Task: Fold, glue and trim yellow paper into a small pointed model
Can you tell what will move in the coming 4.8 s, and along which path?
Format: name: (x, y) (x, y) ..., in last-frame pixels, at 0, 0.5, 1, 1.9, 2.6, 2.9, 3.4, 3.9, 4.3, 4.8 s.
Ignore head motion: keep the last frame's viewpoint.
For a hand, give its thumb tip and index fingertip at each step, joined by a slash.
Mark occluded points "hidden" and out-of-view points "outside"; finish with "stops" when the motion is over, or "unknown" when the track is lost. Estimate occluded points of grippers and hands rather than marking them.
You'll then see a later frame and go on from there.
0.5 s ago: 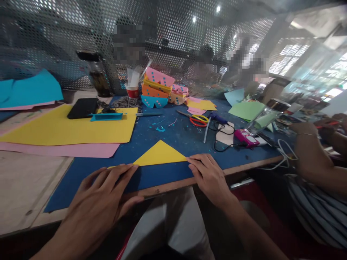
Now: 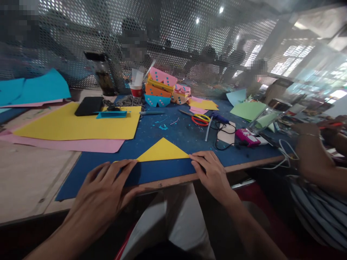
folded yellow paper triangle: (163, 151) (164, 152) (166, 157) (152, 163) (170, 185) (168, 184) (165, 171) (161, 156) (163, 159) (162, 160)
left hand: (140, 186)/(136, 163) (139, 187)/(137, 163) (137, 188)/(137, 162) (163, 186)/(162, 184) (160, 187)/(148, 198) (159, 188)/(147, 196) (154, 167)/(151, 166) (152, 148)/(150, 151) (158, 149)/(157, 152) (155, 148)/(154, 150)
right hand: (194, 161)/(188, 157) (195, 163)/(189, 159) (194, 175)/(191, 166) (183, 198)/(175, 203) (163, 164)/(165, 144) (166, 155)/(166, 156) (168, 144)/(173, 150) (172, 143)/(180, 160) (167, 144)/(166, 146) (165, 145)/(168, 149)

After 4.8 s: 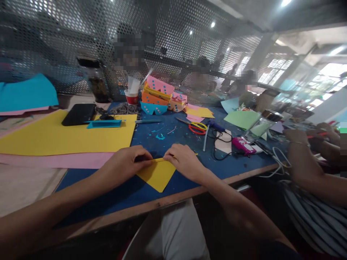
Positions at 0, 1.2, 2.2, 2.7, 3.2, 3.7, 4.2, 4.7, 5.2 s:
blue hot glue gun: (215, 126) hidden hidden (195, 140) (175, 151) (175, 156) (172, 158) stops
left hand: (152, 160)/(151, 162) (149, 159)/(149, 162) (148, 160)/(148, 161) (147, 158)/(149, 159) (146, 156)/(147, 159) (140, 158)/(145, 159) (142, 157)/(145, 160) stops

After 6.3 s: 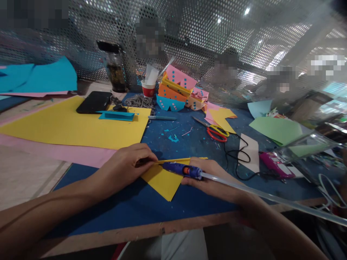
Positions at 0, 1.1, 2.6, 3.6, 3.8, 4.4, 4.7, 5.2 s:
folded yellow paper triangle: (165, 180) (165, 179) (165, 177) (159, 173) (160, 173) (159, 176) stops
blue hot glue gun: (183, 170) (189, 169) (198, 168) (213, 147) (217, 151) stops
left hand: (154, 160)/(156, 163) (153, 160)/(155, 163) (153, 160)/(155, 163) (145, 160)/(148, 161) (145, 161)/(148, 161) (145, 161)/(150, 162) (143, 161)/(150, 164) (145, 162)/(150, 166)
right hand: (179, 182)/(185, 178) (186, 178)/(194, 178) (195, 178)/(201, 174) (222, 151)/(214, 143) (200, 151)/(196, 149) (178, 158)/(178, 160) (179, 158)/(180, 163) (180, 161)/(181, 167)

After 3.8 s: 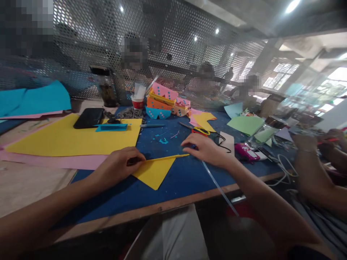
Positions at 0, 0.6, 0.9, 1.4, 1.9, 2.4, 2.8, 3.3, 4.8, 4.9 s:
left hand: (141, 161)/(143, 162) (140, 161)/(145, 162) (139, 162)/(145, 164) (141, 162)/(146, 166) (138, 165)/(146, 167) (135, 167)/(145, 169) (136, 167)/(144, 169) (137, 166)/(148, 167) stops
right hand: (185, 148)/(182, 147) (169, 157)/(169, 158) (169, 156)/(171, 160) (170, 158)/(172, 163) (174, 160)/(173, 164) (173, 163)/(171, 165) (170, 162)/(170, 167) (167, 163)/(163, 164) (171, 158)/(166, 163) (171, 158)/(167, 163)

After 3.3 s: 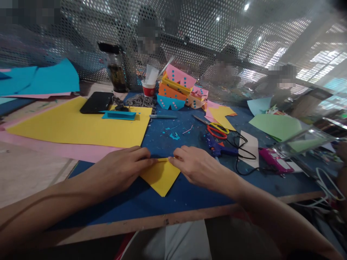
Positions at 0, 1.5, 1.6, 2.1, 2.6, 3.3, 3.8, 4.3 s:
folded yellow paper triangle: (161, 175) (162, 173) (162, 173) (163, 172) (163, 170) (165, 165) (165, 155) (161, 164)
left hand: (143, 164)/(156, 165) (144, 160)/(151, 164) (143, 160)/(150, 164) (144, 160)/(148, 164) (147, 157)/(147, 159) (148, 154)/(140, 156) (145, 146)/(139, 151) (146, 154)/(142, 156)
right hand: (177, 163)/(172, 163) (182, 157)/(176, 162) (182, 158)/(177, 163) (185, 155)/(180, 159) (182, 153)/(179, 155) (186, 148)/(185, 151) (179, 160)/(179, 153) (173, 170)/(174, 169)

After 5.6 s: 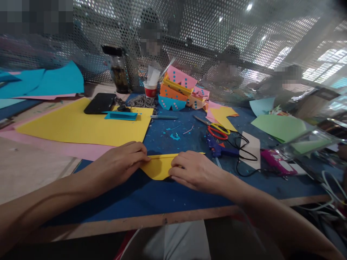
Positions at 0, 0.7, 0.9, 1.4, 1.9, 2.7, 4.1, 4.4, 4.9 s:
left hand: (142, 159)/(147, 163) (151, 164)/(147, 165) (153, 172)/(146, 166) (151, 168)/(144, 171) (155, 170)/(151, 174) (153, 170)/(149, 174) (154, 170)/(156, 173) stops
right hand: (171, 175)/(173, 175) (168, 172)/(171, 173) (168, 170)/(171, 172) (167, 169)/(172, 169) stops

